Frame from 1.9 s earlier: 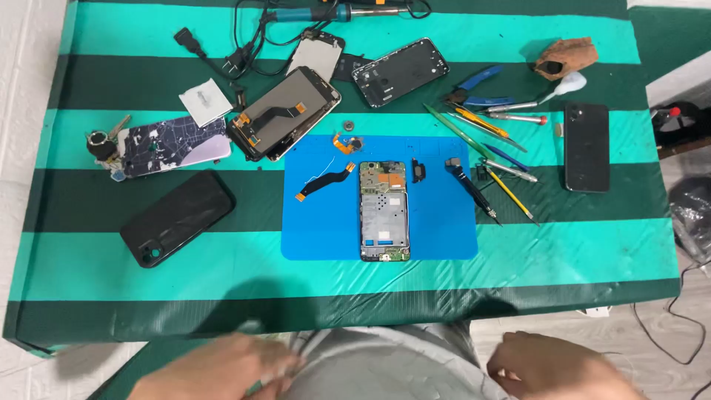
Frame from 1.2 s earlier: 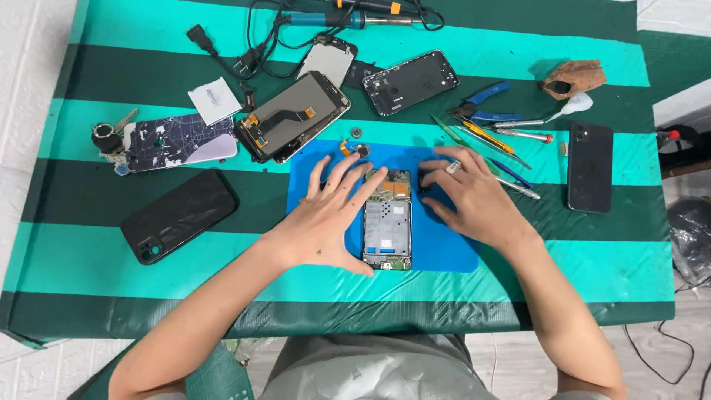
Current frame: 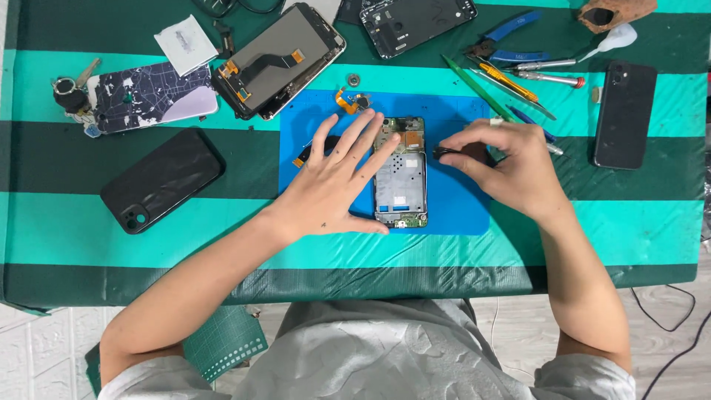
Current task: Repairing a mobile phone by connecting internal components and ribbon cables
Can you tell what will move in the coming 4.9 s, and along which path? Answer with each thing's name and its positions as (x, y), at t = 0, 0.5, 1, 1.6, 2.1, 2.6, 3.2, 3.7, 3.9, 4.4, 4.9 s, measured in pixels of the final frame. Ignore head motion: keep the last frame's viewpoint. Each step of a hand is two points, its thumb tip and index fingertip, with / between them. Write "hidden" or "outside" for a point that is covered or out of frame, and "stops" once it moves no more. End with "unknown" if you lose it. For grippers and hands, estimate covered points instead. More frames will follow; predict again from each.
small black speaker module: (443, 152) (409, 191) (405, 195) (388, 211) (378, 219) (368, 227) (363, 228) (368, 228) (362, 226) stops
left hand: (391, 237)/(399, 137) (396, 198)/(409, 193) (396, 208)/(401, 201) (379, 218)/(375, 215) (372, 223)/(373, 216) (378, 226)/(377, 220) (381, 232)/(376, 223) (387, 225)/(381, 222) (383, 226)/(379, 219) stops
right hand: (441, 159)/(443, 149) (416, 208)/(410, 182) (417, 202)/(411, 185) (424, 212)/(417, 212) (405, 228)/(406, 219) (406, 234)/(409, 223) (401, 234)/(395, 223) (404, 233)/(405, 221) (406, 238)/(408, 221) (437, 225)/(442, 213) (431, 218)/(435, 210)

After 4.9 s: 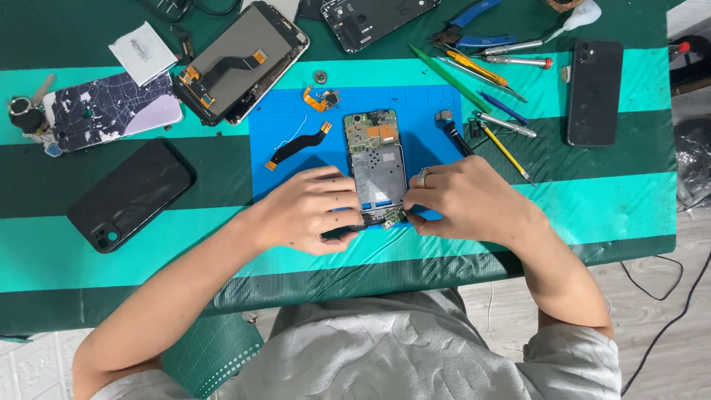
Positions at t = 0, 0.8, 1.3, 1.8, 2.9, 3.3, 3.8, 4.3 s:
small black speaker module: (337, 232) (339, 232) (354, 226) (372, 217) (372, 217) (372, 217) (373, 216) (370, 221)
left hand: (357, 229)/(359, 223) (358, 230)/(358, 223) (367, 227)/(354, 224) (368, 225)/(356, 224) (368, 222)/(357, 225) (369, 219)/(361, 224) (369, 220)/(358, 225) (374, 223)/(364, 220)
right hand: (408, 213)/(412, 205) (392, 223)/(395, 222) (408, 224)/(401, 221) (402, 223)/(396, 223) (397, 221)/(395, 218) (393, 221)/(389, 219) stops

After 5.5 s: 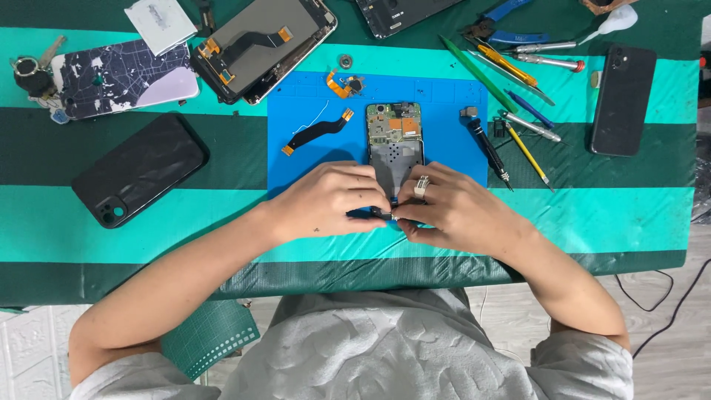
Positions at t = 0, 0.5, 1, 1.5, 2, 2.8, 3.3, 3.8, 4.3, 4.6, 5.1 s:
black precision screwdriver: (487, 149) (487, 149) (487, 149) (487, 149) (487, 149) (487, 149) (501, 149) (512, 146) (476, 143) (496, 105) (486, 99)
small green circuit board: (400, 218) (399, 215) (404, 211) (414, 213) stops
left hand: (388, 219)/(387, 212) (386, 221)/(378, 219) (389, 224)/(383, 218) (397, 222)/(395, 219) (396, 225)/(390, 219) (385, 216)/(408, 214) (394, 223)/(418, 208) (388, 221)/(394, 219) stops
right hand: (403, 215)/(403, 221) (402, 210)/(414, 221) (404, 217)/(415, 221) (437, 163)/(446, 169) (434, 167)/(444, 170) (487, 121)/(497, 114) (479, 146)/(485, 131) (460, 139)/(462, 117) (453, 148)/(448, 103) (482, 108)/(494, 80) (483, 100)/(482, 85)

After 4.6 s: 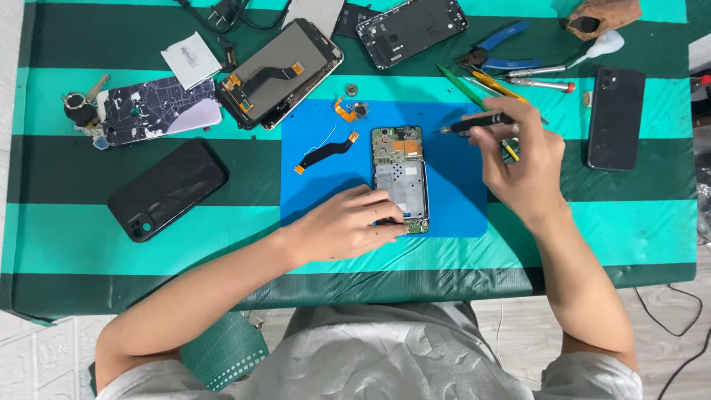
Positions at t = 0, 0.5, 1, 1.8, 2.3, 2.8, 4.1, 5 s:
black precision screwdriver: (475, 122) (468, 117) (471, 115) (462, 117) (463, 117) (468, 118) (437, 155) (443, 159)
left hand: (396, 234)/(395, 232) (395, 234)/(397, 231) (398, 234)/(397, 230) (396, 237)/(413, 222) (396, 236)/(412, 222) (397, 236)/(409, 222) (384, 188)/(393, 175) (380, 183)/(390, 172)
right hand: (477, 127)/(485, 102) (477, 120)/(475, 107) (478, 117)/(479, 105) (470, 123)/(472, 112) (469, 124)/(470, 112) (471, 124)/(473, 113) (451, 152)/(452, 132) (453, 157)/(456, 137)

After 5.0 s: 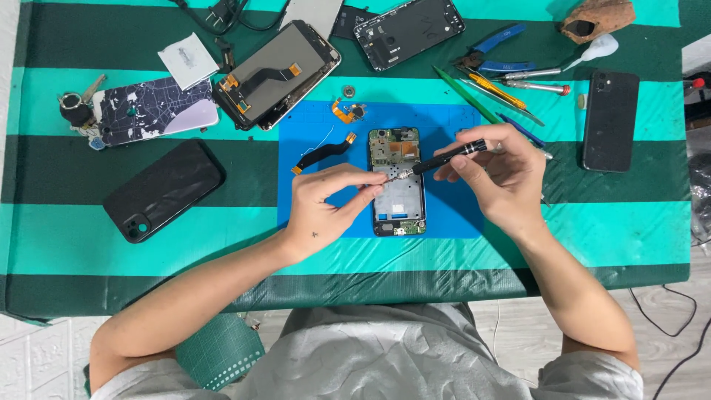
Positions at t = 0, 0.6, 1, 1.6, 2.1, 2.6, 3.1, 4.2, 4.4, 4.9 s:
black precision screwdriver: (442, 159) (434, 172) (436, 187) (479, 221) (458, 229) (454, 229) (447, 228) (441, 230) stops
left hand: (379, 184)/(389, 172) (376, 185)/(386, 170) (386, 197)/(399, 183) (406, 232)/(408, 229) (403, 230)/(402, 231) (403, 230)/(398, 233) stops
right hand: (451, 158)/(454, 139) (436, 170)/(444, 151) (413, 194)/(448, 148) (459, 231)/(505, 195) (443, 237)/(466, 214) (441, 235)/(462, 218) (436, 235)/(448, 221) (434, 238)/(443, 234) (442, 241)/(438, 241) (433, 236)/(445, 238)

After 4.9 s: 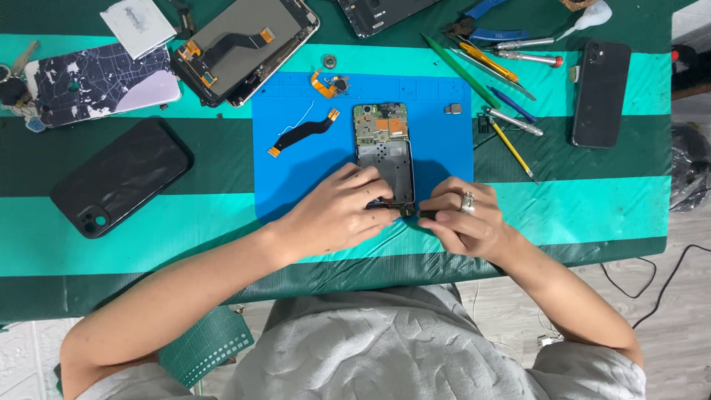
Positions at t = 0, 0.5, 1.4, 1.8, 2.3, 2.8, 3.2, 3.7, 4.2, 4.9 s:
black precision screwdriver: (430, 214) (432, 215) (431, 217) (429, 217) (483, 112) (460, 78) (458, 78) (452, 127) (434, 154) (437, 154)
left hand: (388, 216)/(381, 219) (389, 218)/(381, 219) (390, 217)/(381, 220) (392, 218)/(384, 220) (386, 222)/(388, 216) (383, 224)/(381, 217) (382, 223)/(381, 217) (371, 175)/(375, 153) (379, 183)/(382, 167) (375, 181)/(382, 170)
right hand: (422, 220)/(435, 222) (422, 223)/(439, 222) (423, 221)/(430, 227) (428, 219)/(428, 228) (468, 122)/(513, 76) (449, 77)/(480, 52) (447, 75)/(478, 51) (436, 129)/(478, 100) (424, 161)/(459, 134) (427, 161)/(462, 135)

